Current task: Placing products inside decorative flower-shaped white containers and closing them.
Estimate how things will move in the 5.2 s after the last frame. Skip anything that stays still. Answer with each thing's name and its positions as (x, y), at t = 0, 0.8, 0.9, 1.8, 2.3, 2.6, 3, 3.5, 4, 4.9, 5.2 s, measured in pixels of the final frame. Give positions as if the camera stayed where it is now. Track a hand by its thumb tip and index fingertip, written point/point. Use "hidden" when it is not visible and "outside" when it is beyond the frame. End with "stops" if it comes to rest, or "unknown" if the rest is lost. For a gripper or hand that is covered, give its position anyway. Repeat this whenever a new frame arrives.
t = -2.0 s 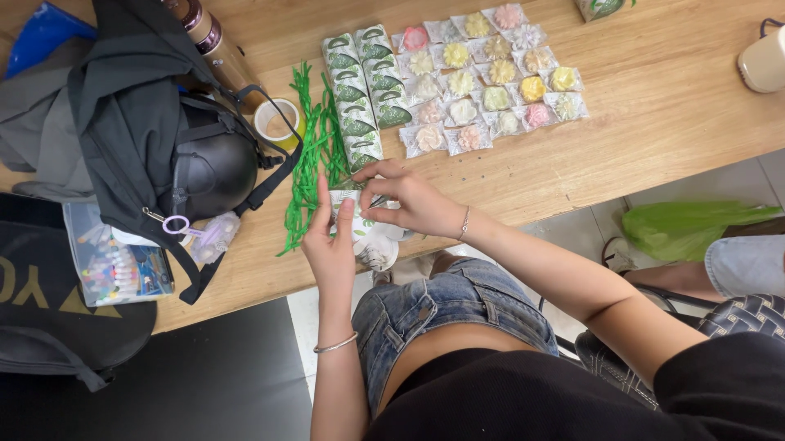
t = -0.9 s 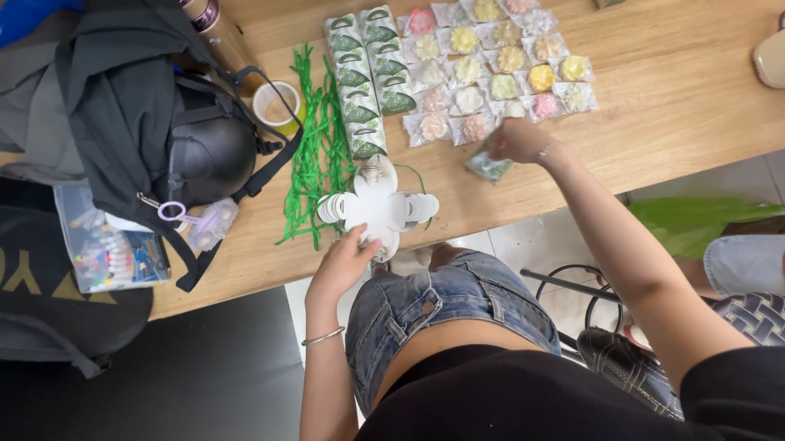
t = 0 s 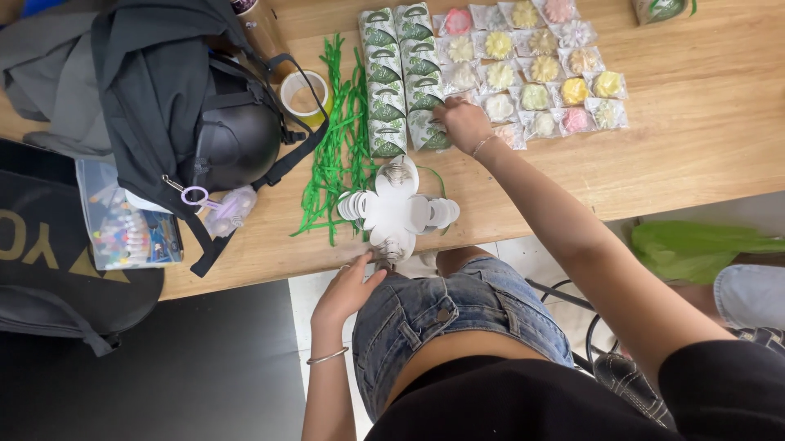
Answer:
leaf-patterned flower-shaped paper box: (395, 211) (395, 211) (393, 209) (390, 206) (380, 206) (380, 207) (383, 210) (382, 209) (375, 194) (397, 193) (399, 193)
wrapped peach flower-shaped product: (462, 127) (462, 127) (462, 127) (472, 132) (477, 135) (486, 131) (477, 95) (475, 86) (396, 186) (396, 192) (384, 189)
left hand: (384, 273)/(368, 253) (375, 230)/(364, 216) (371, 213)/(358, 200) (353, 207)/(344, 209) (327, 196)/(324, 198) (336, 203)/(338, 205) (337, 203)/(335, 193) (336, 189)/(333, 178) (307, 167)/(316, 156) (391, 198)/(379, 168) (400, 200)/(386, 173)
right hand: (441, 120)/(439, 117) (450, 157)/(447, 131) (457, 155)/(454, 132) (466, 147)/(466, 121) (477, 148)/(495, 132) (477, 131)/(501, 118) (473, 96)/(483, 94) (465, 89)/(466, 87) (393, 173)/(391, 153) (391, 175)/(406, 150) (391, 188)/(394, 164)

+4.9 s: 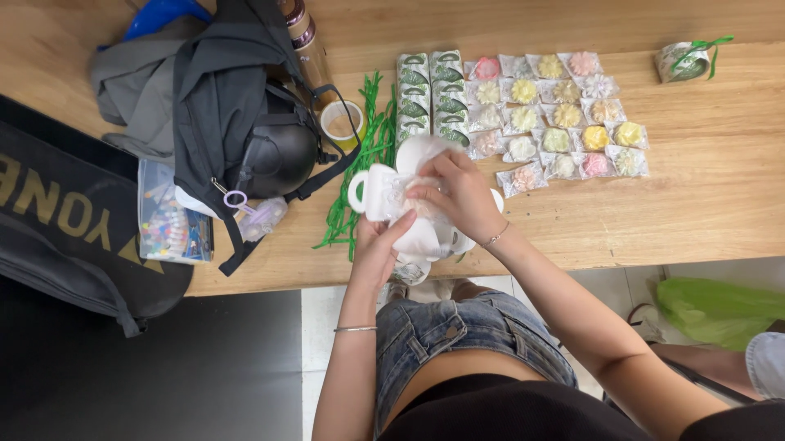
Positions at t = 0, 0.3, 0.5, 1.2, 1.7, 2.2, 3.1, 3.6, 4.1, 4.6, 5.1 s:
leaf-patterned flower-shaped paper box: (415, 203) (415, 205) (405, 199) (392, 200) (394, 205) (402, 202) (400, 208) (419, 223) (427, 224) (419, 243) (408, 229)
left hand: (410, 213)/(402, 187) (418, 216)/(408, 192) (406, 207)/(390, 183) (389, 213)/(359, 162) (404, 215)/(376, 172) (379, 209)/(381, 174) (396, 212)/(357, 190) (400, 211)/(396, 188) (416, 216)/(413, 196) (406, 222)/(402, 219) (384, 220)/(384, 218)
right hand: (411, 192)/(426, 172) (410, 204)/(415, 183) (427, 181)/(432, 159) (411, 204)/(414, 203) (407, 207)/(407, 208) (411, 202)/(418, 206) (423, 205)/(423, 197) (429, 206)/(425, 198) (437, 202)/(441, 186) (418, 230)/(413, 213) (413, 221)/(412, 209)

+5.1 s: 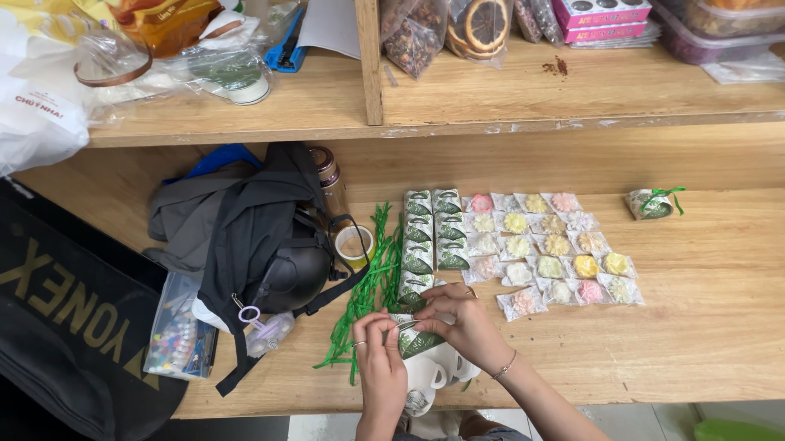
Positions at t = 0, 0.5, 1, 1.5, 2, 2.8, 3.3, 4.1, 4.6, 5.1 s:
leaf-patterned flower-shaped paper box: (416, 337) (413, 338) (415, 335) (412, 339) (412, 340) (420, 342) (422, 339) (403, 318) stops
left hand: (394, 328)/(394, 326) (406, 328)/(386, 300) (380, 327)/(385, 305) (398, 330)/(391, 313) (388, 320)/(387, 312) (392, 321)/(394, 315) (404, 320)/(405, 317) (406, 321)/(389, 295) (392, 312)/(384, 298) (397, 315)/(385, 298)
right hand: (420, 330)/(420, 318) (424, 323)/(419, 315) (435, 318)/(434, 280) (416, 337)/(416, 308) (417, 334)/(411, 318) (417, 325)/(414, 317) (418, 325)/(417, 319) (422, 310)/(416, 303) (419, 305)/(410, 291) (417, 308)/(410, 292)

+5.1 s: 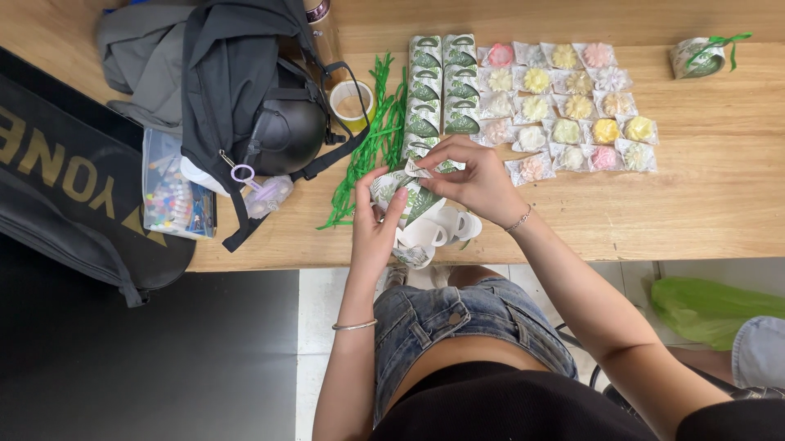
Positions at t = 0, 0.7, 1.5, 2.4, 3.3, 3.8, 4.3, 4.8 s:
leaf-patterned flower-shaped paper box: (407, 196) (425, 207) (501, 170) (484, 165) (489, 156) (500, 151) stops
leaf-patterned flower-shaped paper box: (421, 232) (421, 232) (418, 216) (418, 213) (422, 213) (421, 221) (424, 220) (389, 205)
left hand: (403, 191)/(388, 170) (413, 212)/(388, 165) (413, 225)/(410, 204) (427, 247)/(423, 232) (433, 214)/(419, 196) (410, 221)/(395, 188) (412, 227)/(402, 207) (373, 202)/(372, 200)
right hand: (427, 183)/(420, 164) (420, 202)/(416, 192) (500, 162)/(499, 157) (467, 184)/(475, 163) (486, 173)/(485, 161) (420, 211)/(405, 186) (429, 200)/(423, 193) (486, 134)/(481, 119)

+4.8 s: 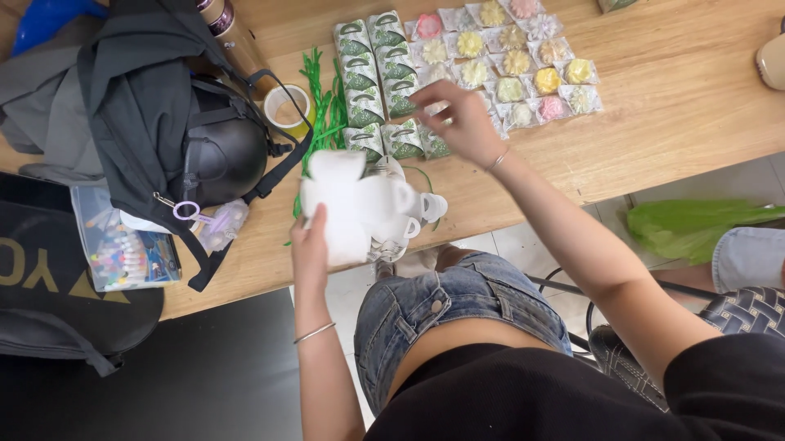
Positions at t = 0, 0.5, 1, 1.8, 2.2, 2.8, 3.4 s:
leaf-patterned flower-shaped paper box: (345, 206) (298, 224) (335, 202) (349, 191) (363, 186) (374, 184) (339, 177)
wrapped pink flower-shaped product: (480, 138) (479, 140) (479, 140) (377, 174) (374, 180) (362, 187) (333, 174)
left hand: (326, 208)/(326, 204) (286, 233)/(291, 220) (301, 210)/(321, 198) (315, 190)/(339, 182) (337, 185)/(359, 187) (376, 190)/(365, 175) (332, 180)/(296, 166)
right hand: (421, 116)/(412, 101) (474, 136)/(462, 121) (474, 154)/(475, 133) (379, 182)/(379, 157) (377, 185)/(374, 160) (374, 185)/(360, 172) (377, 165)/(370, 144)

